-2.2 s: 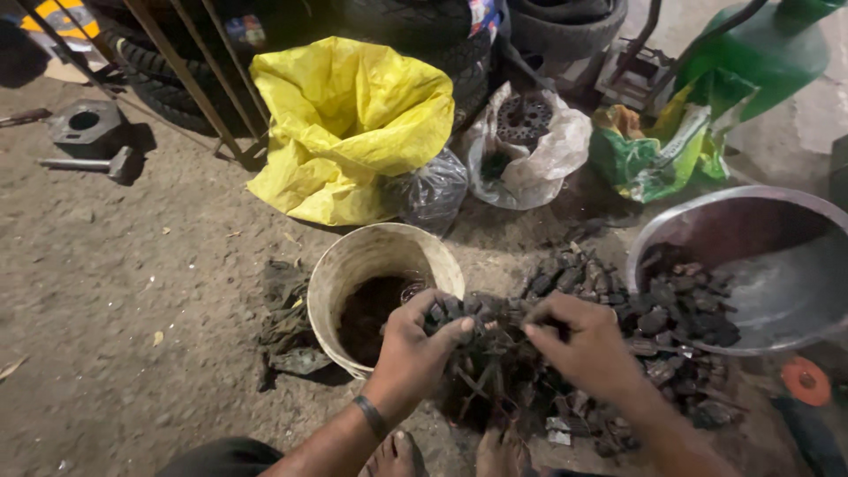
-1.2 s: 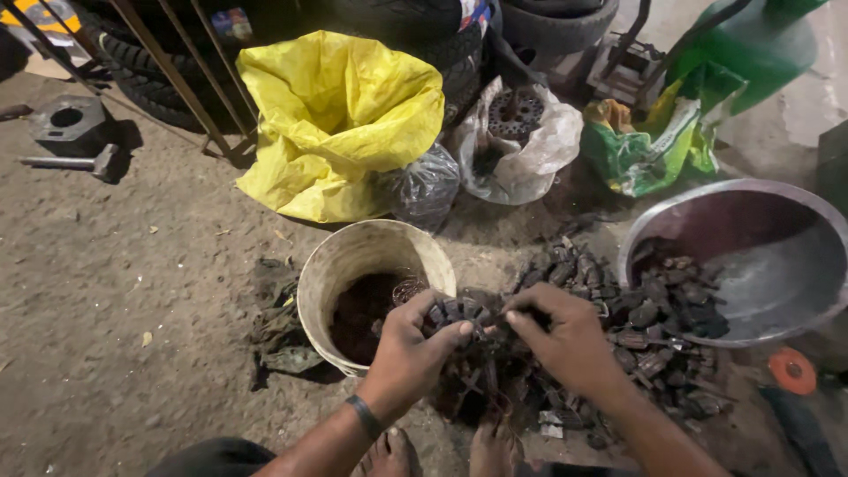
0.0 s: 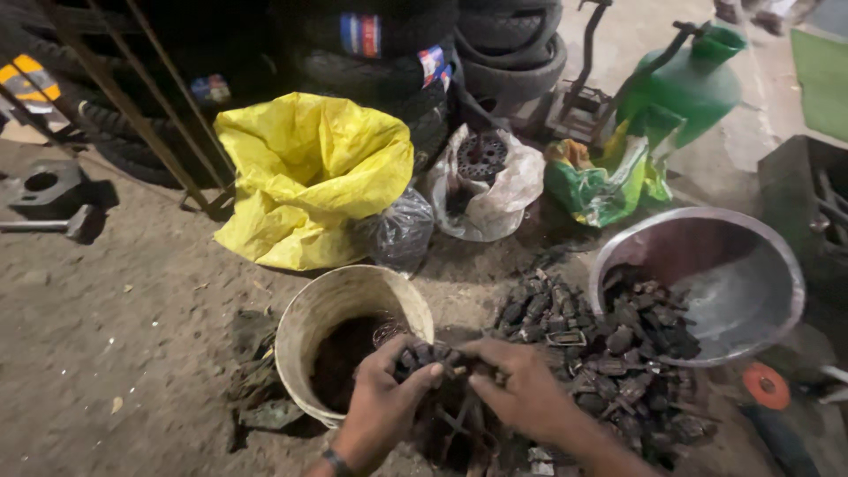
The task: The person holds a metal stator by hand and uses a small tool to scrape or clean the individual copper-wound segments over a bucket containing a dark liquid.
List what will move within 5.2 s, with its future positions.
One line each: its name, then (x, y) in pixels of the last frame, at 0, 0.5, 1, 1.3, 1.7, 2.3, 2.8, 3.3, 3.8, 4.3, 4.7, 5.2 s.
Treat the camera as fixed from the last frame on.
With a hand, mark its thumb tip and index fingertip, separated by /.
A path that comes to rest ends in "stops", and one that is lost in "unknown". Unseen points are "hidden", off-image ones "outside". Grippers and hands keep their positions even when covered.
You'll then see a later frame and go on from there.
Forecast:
right hand: (472, 377)/(461, 348) (479, 367)/(484, 360) (492, 347)/(496, 341) (484, 371)/(472, 343) (481, 359)/(483, 349) (488, 367)/(478, 340) (482, 372)/(480, 355) (489, 360)/(486, 350) (494, 351)/(492, 341) (476, 376)/(475, 360) (483, 365)/(485, 354) (486, 352)/(489, 343)

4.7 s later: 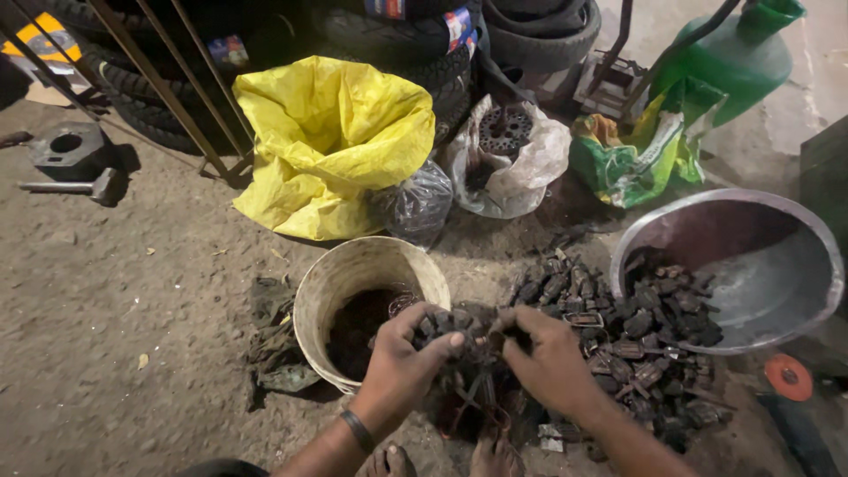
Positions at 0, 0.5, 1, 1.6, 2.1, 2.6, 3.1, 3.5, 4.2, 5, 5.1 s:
right hand: (502, 339)/(504, 328) (506, 327)/(509, 318) (493, 352)/(496, 335) (506, 347)/(507, 340) (520, 322)/(520, 308) (497, 345)/(500, 337) (514, 340)/(517, 335) (509, 346)/(498, 316) (502, 341)/(504, 336) stops

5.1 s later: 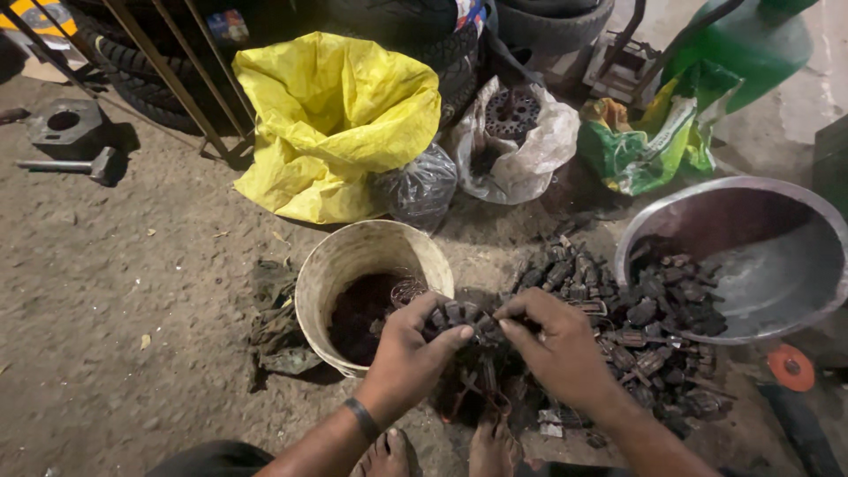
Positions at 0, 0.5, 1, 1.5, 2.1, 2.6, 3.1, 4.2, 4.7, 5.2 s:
dark round metal stator with copper windings: (458, 326) (451, 318) (467, 344) (460, 336) (445, 329) (432, 324) (454, 334) (456, 337) (450, 336) (438, 330)
left hand: (466, 330)/(460, 321) (463, 324)/(456, 318) (480, 350)/(476, 332) (472, 341)/(471, 328) (462, 329)/(457, 321) (454, 329)/(450, 322) (471, 342)/(469, 333) (467, 343)/(465, 335) (467, 342)/(464, 334) (459, 334)/(454, 327)
right hand: (505, 330)/(502, 319) (509, 334)/(512, 323) (513, 315)/(510, 295) (512, 338)/(514, 330) (531, 324)/(532, 324) (557, 309)/(557, 311) (505, 345)/(496, 322) (505, 354)/(493, 329) (515, 337)/(507, 335) (545, 346)/(541, 345)

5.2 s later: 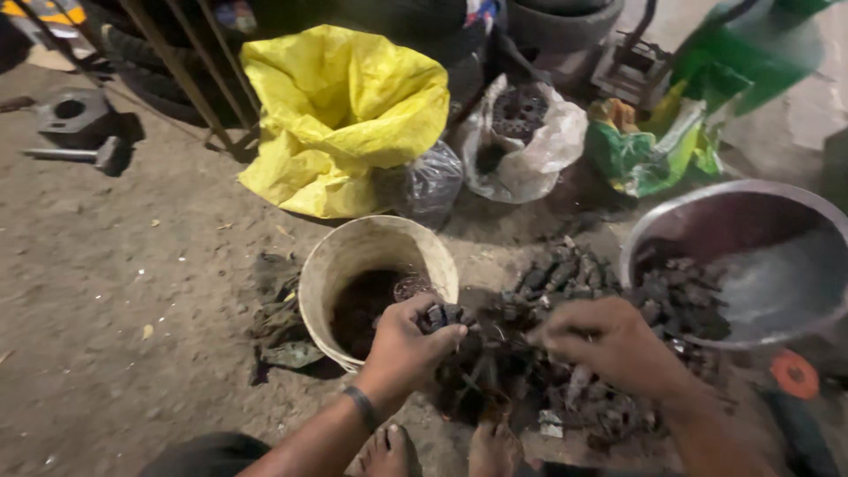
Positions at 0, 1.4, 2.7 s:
dark round metal stator with copper windings: (443, 325) (462, 332) (460, 326)
left hand: (464, 330)/(458, 322) (477, 344)/(470, 326) (474, 335)/(463, 318)
right hand: (549, 344)/(545, 343) (515, 320)/(507, 320) (513, 337)/(512, 330)

